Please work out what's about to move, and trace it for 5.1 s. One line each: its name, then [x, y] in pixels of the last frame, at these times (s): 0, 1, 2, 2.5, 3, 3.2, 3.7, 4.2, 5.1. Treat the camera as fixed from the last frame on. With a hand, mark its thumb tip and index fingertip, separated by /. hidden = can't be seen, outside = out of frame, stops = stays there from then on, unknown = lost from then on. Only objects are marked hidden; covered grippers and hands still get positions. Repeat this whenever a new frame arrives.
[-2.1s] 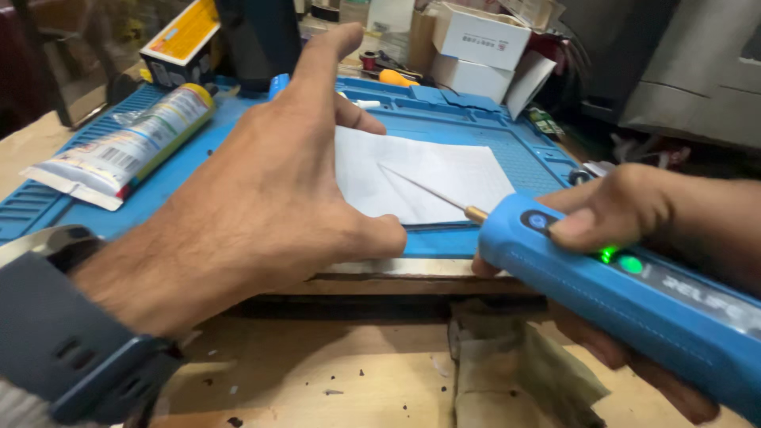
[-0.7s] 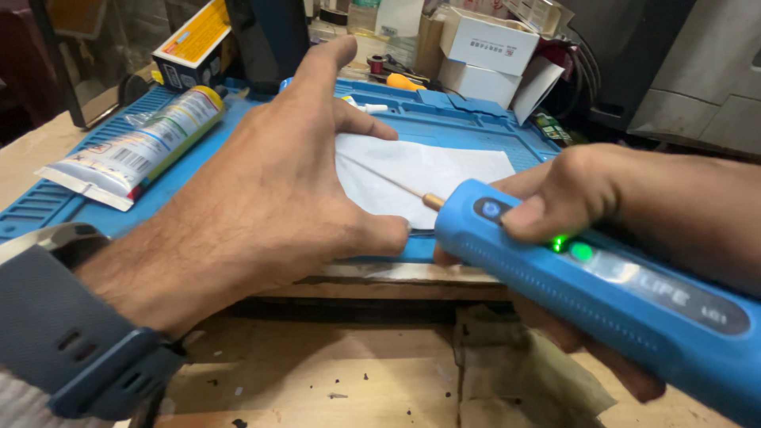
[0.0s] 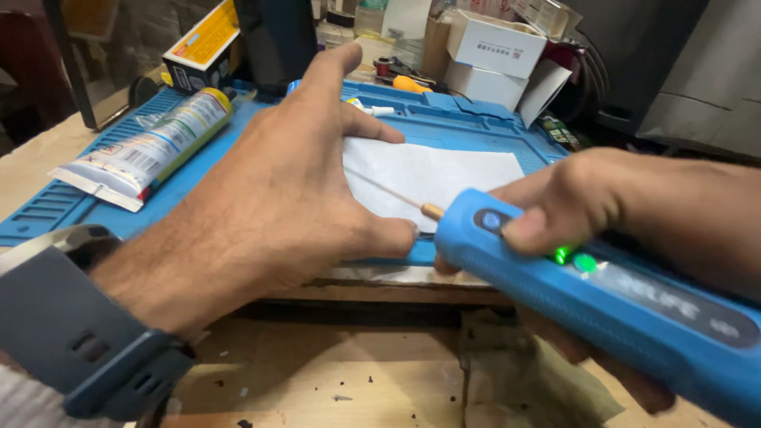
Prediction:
blue rotary tool with needle tip: [578, 287] [616, 306] [639, 315] [660, 309] [659, 321] [654, 325] [657, 306] [641, 312] [634, 306]
right hand: [529, 234]/[482, 266] [546, 251]/[509, 251] [568, 262]/[531, 263] [571, 273]/[531, 271] [566, 268]/[530, 269] [583, 270]/[548, 269] [570, 265]/[534, 259] [568, 262]/[532, 259] [566, 248]/[536, 263]

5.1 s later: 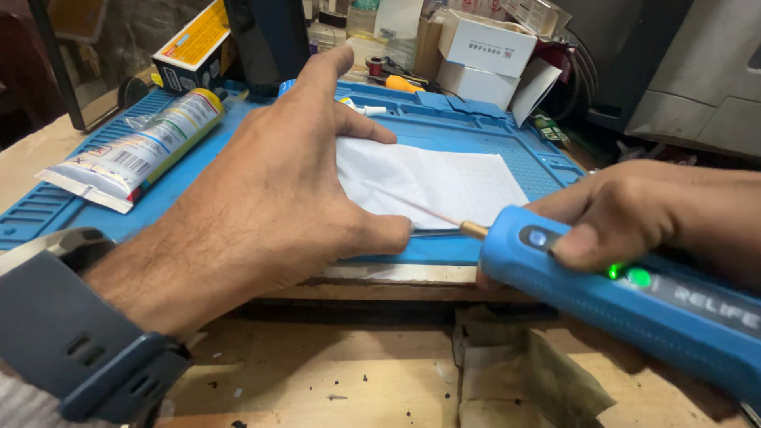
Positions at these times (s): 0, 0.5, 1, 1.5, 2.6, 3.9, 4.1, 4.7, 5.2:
blue rotary tool with needle tip: [627, 301] [640, 319] [657, 317] [685, 277] [699, 274] [700, 311] [644, 358] [643, 372] [656, 394]
white paper sheet: [415, 188] [417, 187] [418, 185] [349, 81] [352, 155] [291, 154] stops
light blue smartphone: hidden hidden hidden [393, 196] [393, 196] [429, 158] [438, 151] [446, 153] [451, 156]
left hand: [385, 224]/[336, 39] [393, 227]/[342, 33] [386, 225]/[340, 39] [372, 119]/outside [385, 197]/[331, 89] [473, 171]/[458, 135] [455, 213]/[454, 191] [454, 220]/[443, 205] [457, 221]/[445, 207]
right hand: [559, 245]/[530, 261] [566, 257]/[548, 267] [585, 258]/[530, 273] [659, 192]/[551, 211] [699, 193]/[586, 204] [707, 238]/[572, 245] [637, 279]/[557, 286] [613, 289]/[533, 261] [636, 325]/[537, 264]

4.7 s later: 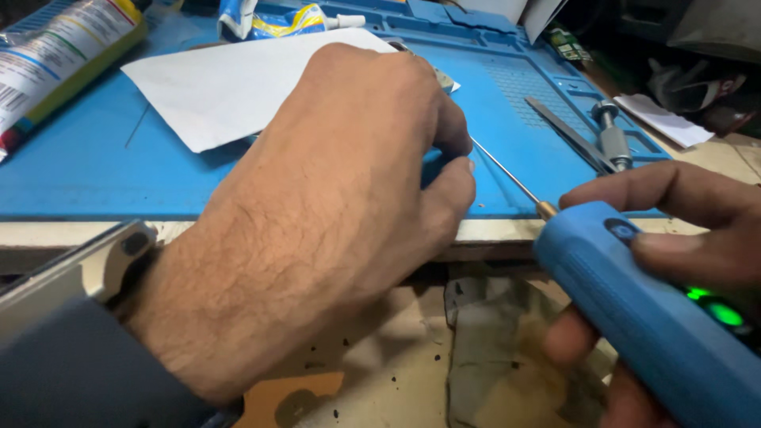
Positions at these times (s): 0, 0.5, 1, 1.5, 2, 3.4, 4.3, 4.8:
blue rotary tool with needle tip: [648, 321] [657, 339] [649, 325] [636, 323] [626, 320] [607, 329] [649, 331] [649, 322]
left hand: [451, 162]/[439, 144] [454, 162]/[441, 146] [458, 163]/[440, 150] [455, 160]/[440, 148] [451, 160]/[441, 145] [423, 166]/[432, 147] [421, 170]/[429, 160] [425, 170]/[430, 151]
right hand: [625, 234]/[538, 205] [645, 271]/[540, 207] [632, 244]/[538, 196] [612, 246]/[536, 194] [604, 247]/[532, 201] [580, 262]/[526, 213] [631, 262]/[558, 204] [635, 254]/[566, 196]

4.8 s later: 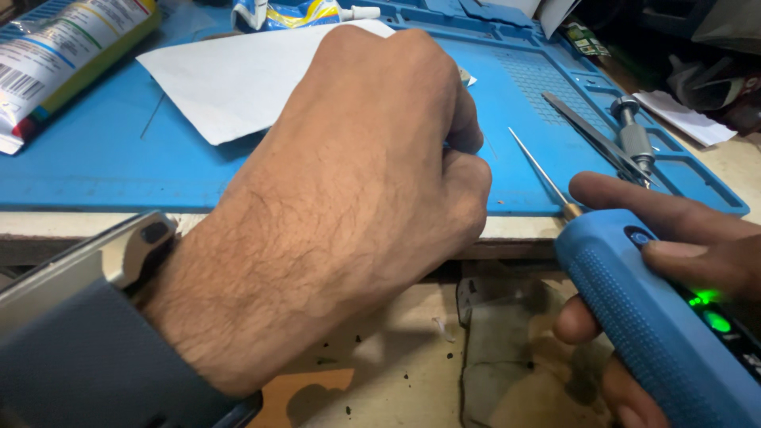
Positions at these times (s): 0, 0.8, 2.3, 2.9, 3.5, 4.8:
right hand: [648, 254]/[577, 194] [630, 257]/[570, 201] [665, 256]/[599, 200] [656, 250]/[594, 196] [646, 248]/[580, 195] [632, 244]/[559, 190]

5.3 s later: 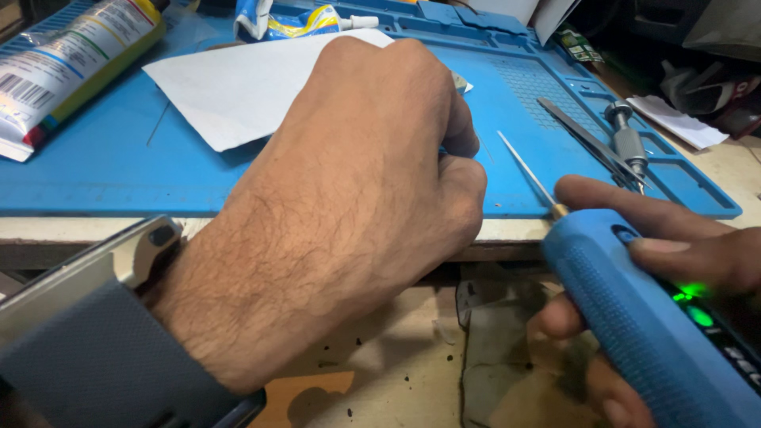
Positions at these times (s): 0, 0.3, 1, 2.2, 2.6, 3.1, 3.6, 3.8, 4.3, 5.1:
blue rotary tool with needle tip: [648, 320] [649, 320] [655, 317] [651, 319] [643, 320] [649, 322] [654, 334] [641, 335] [644, 337] [662, 316]
right hand: [641, 253]/[568, 199] [634, 253]/[573, 200] [638, 246]/[564, 194] [633, 242]/[562, 187] [624, 250]/[558, 197] [631, 255]/[573, 201] [638, 265]/[563, 204] [633, 265]/[559, 202] [637, 266]/[566, 209] [640, 247]/[567, 190]

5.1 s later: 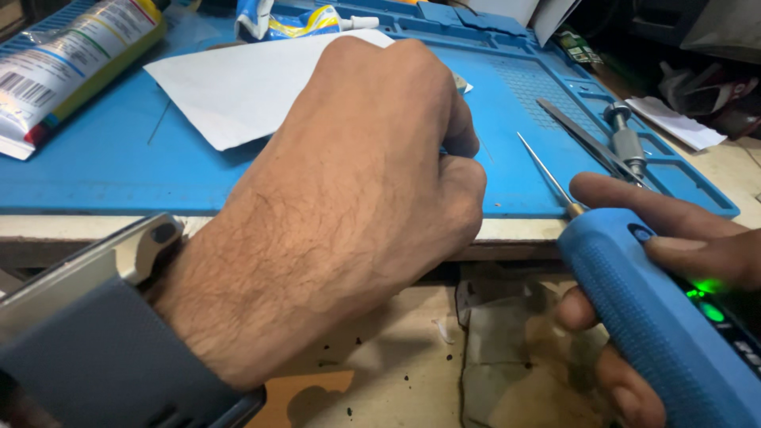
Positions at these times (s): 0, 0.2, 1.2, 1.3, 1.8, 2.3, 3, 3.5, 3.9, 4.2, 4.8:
blue rotary tool with needle tip: [660, 316] [656, 321] [655, 318] [651, 318] [670, 318] [655, 321] [612, 326] [607, 327] [610, 326] [611, 328] [613, 332]
left hand: [427, 174]/[435, 159] [434, 168]/[444, 152] [435, 168]/[442, 154] [436, 172]/[443, 149] [431, 172]/[443, 149] [445, 163]/[447, 142] [497, 67]/[487, 106] [490, 66]/[485, 107] [505, 79]/[492, 115] [505, 48]/[493, 112] [535, 101]/[502, 110]
right hand: [638, 248]/[565, 190] [649, 252]/[569, 200] [641, 248]/[557, 183] [635, 252]/[564, 191] [656, 254]/[584, 189] [646, 262]/[626, 256] [572, 348]/[609, 268] [568, 343]/[601, 265] [571, 342]/[605, 268] [572, 344]/[606, 267] [578, 342]/[612, 269]

